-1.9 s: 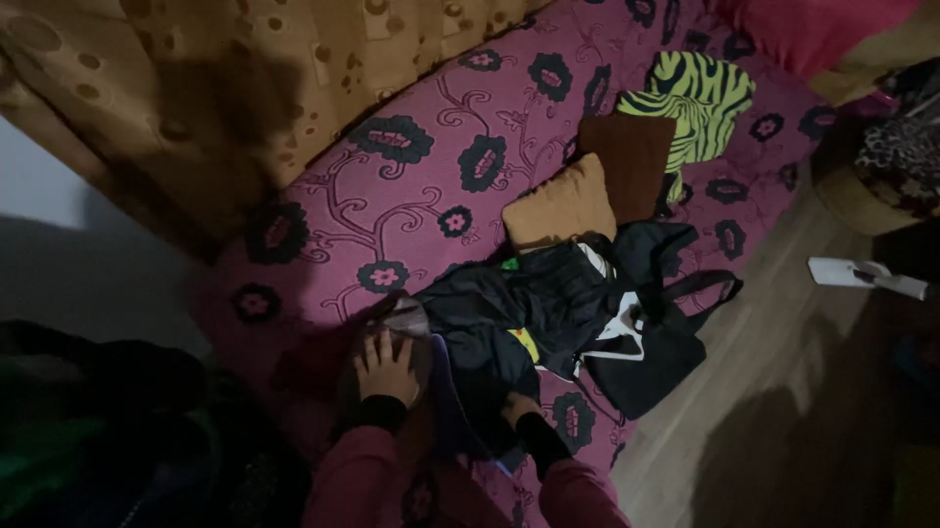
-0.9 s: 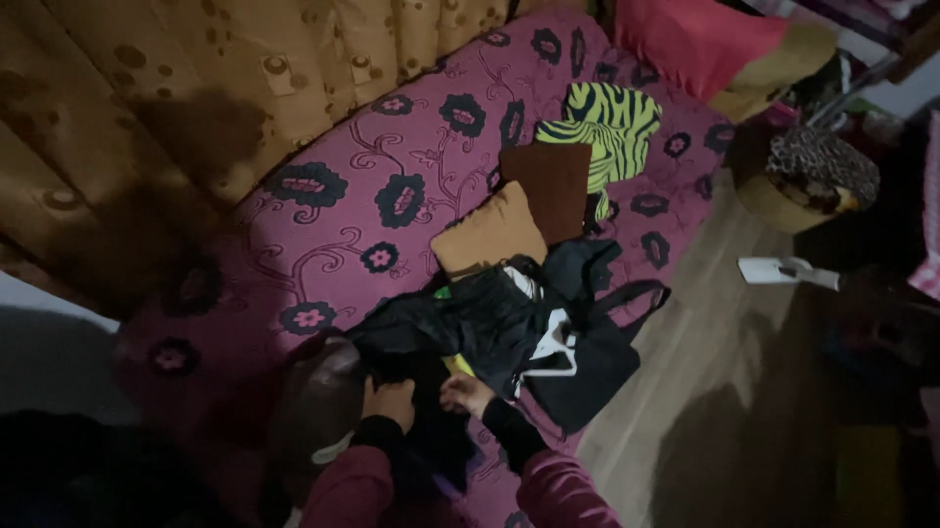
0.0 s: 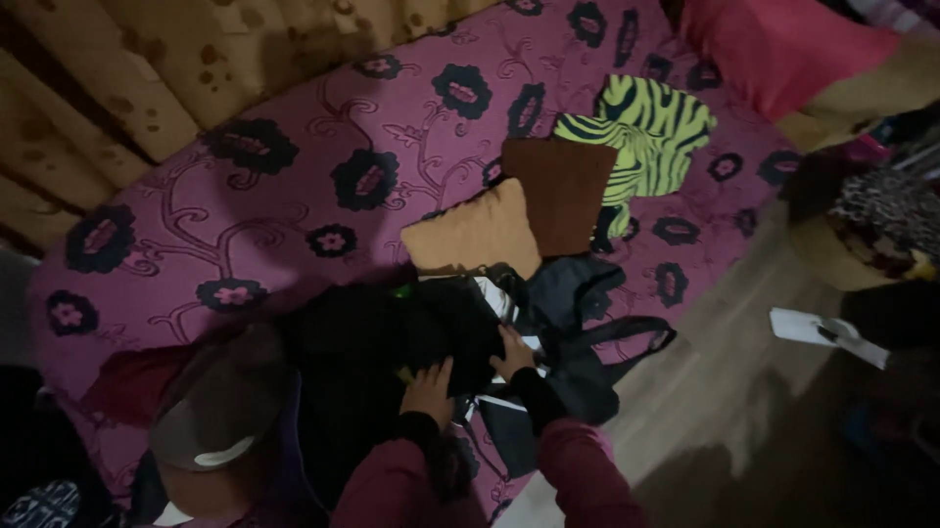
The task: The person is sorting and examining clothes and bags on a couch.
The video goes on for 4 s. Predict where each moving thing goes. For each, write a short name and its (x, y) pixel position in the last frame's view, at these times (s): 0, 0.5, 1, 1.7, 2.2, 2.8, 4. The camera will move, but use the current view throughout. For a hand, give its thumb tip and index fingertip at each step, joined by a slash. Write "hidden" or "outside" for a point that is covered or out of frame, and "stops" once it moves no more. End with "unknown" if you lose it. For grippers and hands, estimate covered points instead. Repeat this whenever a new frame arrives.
white canvas tote bag: (510, 326) (510, 326) (510, 326) (510, 326) (510, 326) (510, 326) (511, 347)
black leather-look bag with lettering: (429, 337) (415, 350) (414, 351) (412, 344) (414, 334) (444, 349) (405, 333)
left hand: (451, 396)/(448, 355) (455, 380)/(431, 354) (438, 355)/(427, 354) (332, 333)/(289, 312) (453, 344)/(442, 312) (440, 280)/(449, 265) (448, 378)/(441, 344)
right hand: (487, 356)/(499, 320) (468, 360)/(489, 348) (445, 393)/(447, 378) (469, 338)/(476, 307) (398, 374)/(394, 333) (502, 338)/(556, 294) (507, 387)/(533, 363)

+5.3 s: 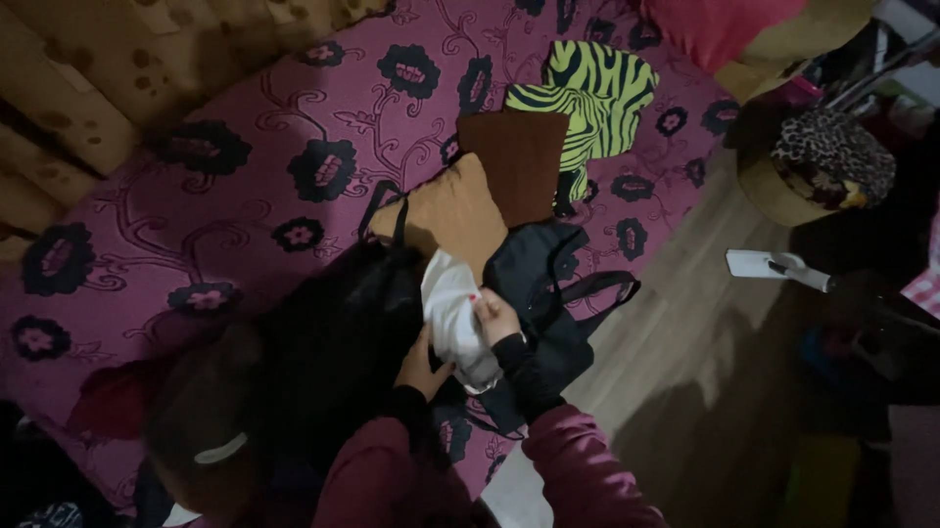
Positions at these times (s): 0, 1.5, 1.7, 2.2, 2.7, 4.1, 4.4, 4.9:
white canvas tote bag: (457, 318) (381, 330) (383, 339) (343, 333) (237, 317) (263, 335) (268, 338) (303, 388)
black leather-look bag with lettering: (360, 311) (360, 311) (360, 311) (360, 311) (360, 311) (420, 289) (450, 245) (425, 278)
left hand: (453, 361)/(427, 318) (343, 217)/(354, 225) (310, 203)/(287, 183) (382, 281)/(341, 216) (255, 262)/(251, 252) (276, 267)/(288, 281) (266, 242)/(284, 242) (278, 316)/(240, 306)
right hand: (476, 298)/(472, 303) (466, 228)/(461, 214) (466, 226)/(459, 213) (410, 218)/(399, 208) (425, 237)/(424, 228) (460, 265)/(460, 258) (495, 216)/(484, 190) (476, 233)/(465, 196)

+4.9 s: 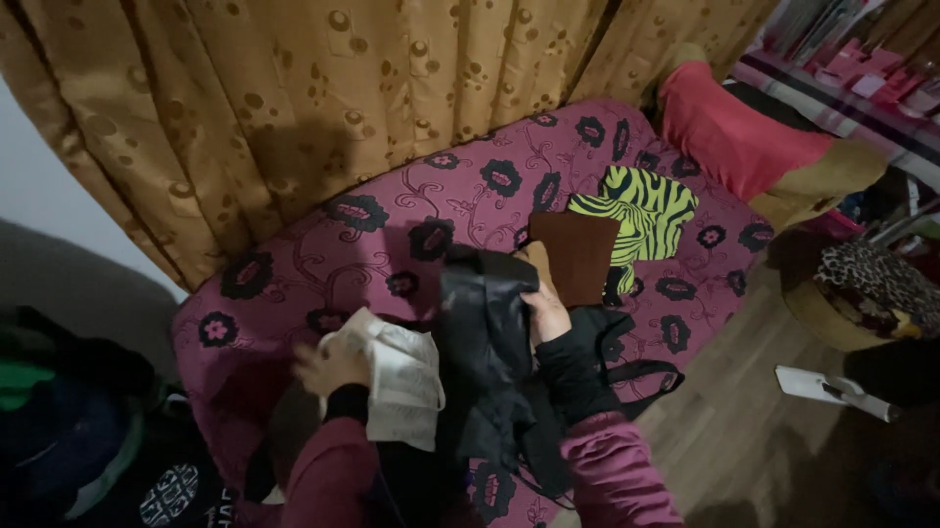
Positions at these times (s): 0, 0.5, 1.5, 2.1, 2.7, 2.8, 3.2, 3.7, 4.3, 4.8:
white canvas tote bag: (394, 378) (383, 408) stops
black leather-look bag with lettering: (486, 320) (461, 318) (442, 324) (440, 296) (457, 312) (457, 318) (459, 313) (454, 297) (433, 327) (462, 316)
left hand: (359, 351)/(331, 339) (406, 313)/(416, 302) (395, 296)/(388, 282) (381, 275)/(362, 249) (383, 300)/(389, 294) (388, 294)/(395, 300) (397, 315)/(379, 297) (384, 283)/(384, 283) (336, 279)/(338, 273) (437, 342)/(432, 337)
right hand: (528, 295)/(521, 267) (517, 299)/(498, 284) (512, 276)/(510, 268) (551, 242)/(542, 238) (556, 248)/(546, 250) (551, 252)/(543, 256) (562, 245)/(547, 242) (523, 291)/(527, 264) (516, 297)/(501, 293) (534, 269)/(524, 263)

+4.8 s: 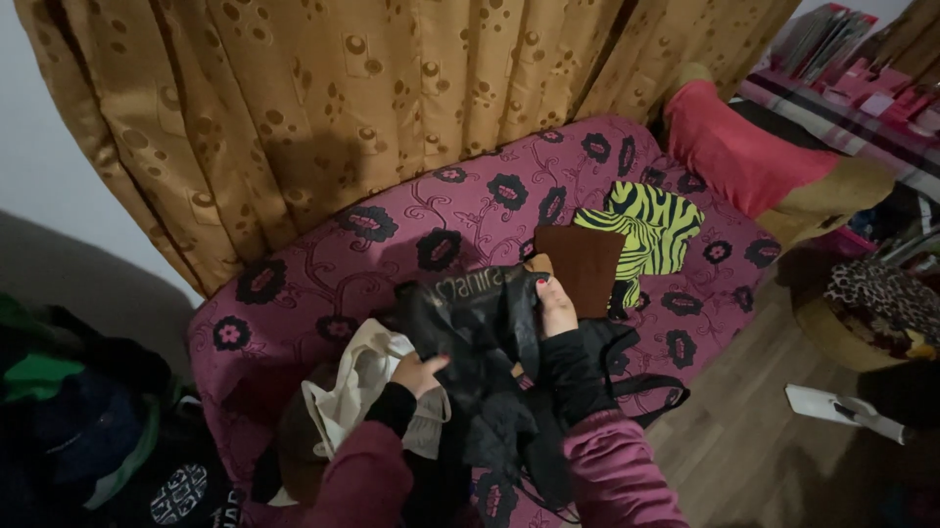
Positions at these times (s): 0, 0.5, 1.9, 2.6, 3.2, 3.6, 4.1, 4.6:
black leather-look bag with lettering: (470, 326) (462, 313) (470, 309) (470, 299) (467, 299) (478, 313) (473, 339) (472, 334)
left hand: (445, 353)/(440, 347) (392, 305)/(381, 300) (418, 327)/(402, 286) (392, 280)/(401, 277) (402, 304)/(392, 321) (404, 323)/(406, 331) (404, 314)/(386, 282) (396, 326)/(391, 316)
right hand: (541, 281)/(532, 274) (543, 292)/(546, 277) (544, 297)/(543, 280) (565, 282)/(568, 269) (561, 289)/(557, 276) (561, 294)/(552, 287) (553, 303)/(555, 281) (547, 305)/(550, 295)

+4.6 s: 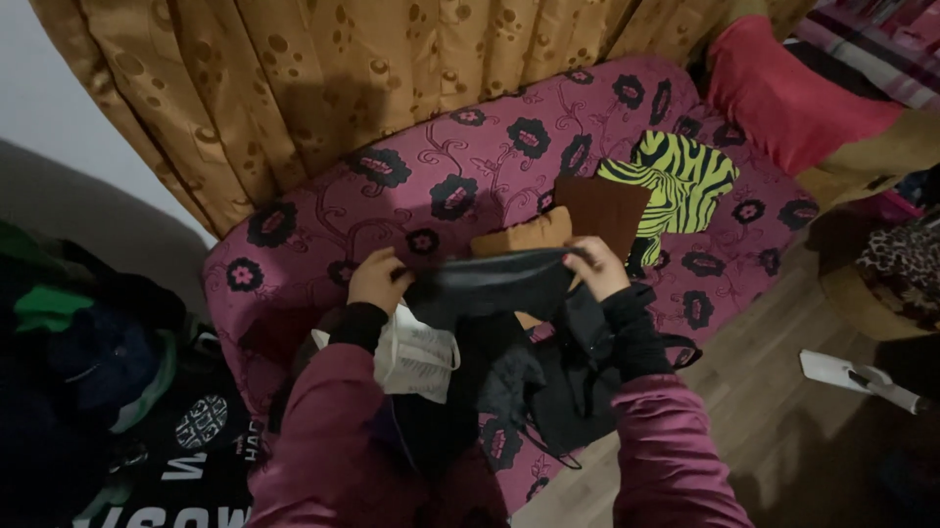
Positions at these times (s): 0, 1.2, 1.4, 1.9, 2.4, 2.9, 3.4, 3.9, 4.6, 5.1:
white canvas tote bag: (410, 356) (410, 356) (410, 356) (410, 356) (410, 356) (410, 356) (410, 356) (410, 356) (410, 356) (352, 356)
black leather-look bag with lettering: (485, 287) (484, 283) (484, 287) (498, 276) (464, 276) (444, 273) (466, 290) (466, 295) (443, 339) (470, 275)
left hand: (408, 275)/(403, 265) (410, 270)/(406, 258) (425, 278)/(405, 256) (488, 277)/(472, 259) (421, 256)/(443, 249) (393, 252)/(420, 245) (458, 306)/(433, 266) (457, 328)/(433, 274) (433, 328)/(428, 314) (362, 357)/(358, 344)
right hand: (565, 262)/(569, 252) (561, 262)/(557, 249) (544, 262)/(553, 244) (481, 298)/(492, 261) (501, 300)/(510, 266) (487, 315)/(489, 294) (491, 286)/(493, 264) (484, 305)/(489, 253) (454, 345)/(450, 309) (489, 280)/(497, 265)

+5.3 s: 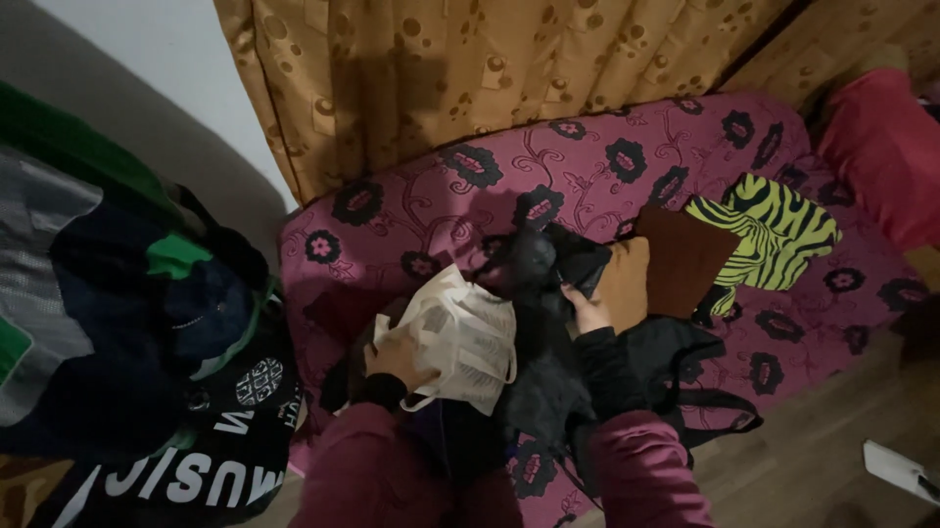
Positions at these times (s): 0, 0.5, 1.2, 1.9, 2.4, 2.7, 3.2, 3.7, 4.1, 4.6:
white canvas tote bag: (457, 342) (474, 376) (471, 387) (468, 381) (484, 360) (482, 385) (489, 357) stops
black leather-look bag with lettering: (546, 267) (472, 285) (468, 323) (487, 340) (532, 284) (480, 309) (469, 342) (493, 343) (498, 343) (482, 363)
left hand: (432, 366)/(413, 327) (462, 364)/(466, 355) (437, 357)/(438, 352) (423, 334)/(426, 352) (464, 333)/(464, 346) (449, 341)/(443, 333) (442, 334)/(444, 342) (465, 333)/(458, 350) (471, 341)/(470, 350) (456, 333)/(454, 337)
right hand: (567, 285)/(568, 278) (525, 304)/(498, 296) (488, 326)/(487, 323) (513, 342)/(527, 355) (532, 325)/(536, 308) (506, 332)/(512, 347) (488, 367)/(481, 338) (499, 375)/(509, 376) (485, 387)/(489, 380) (497, 374)/(495, 372)

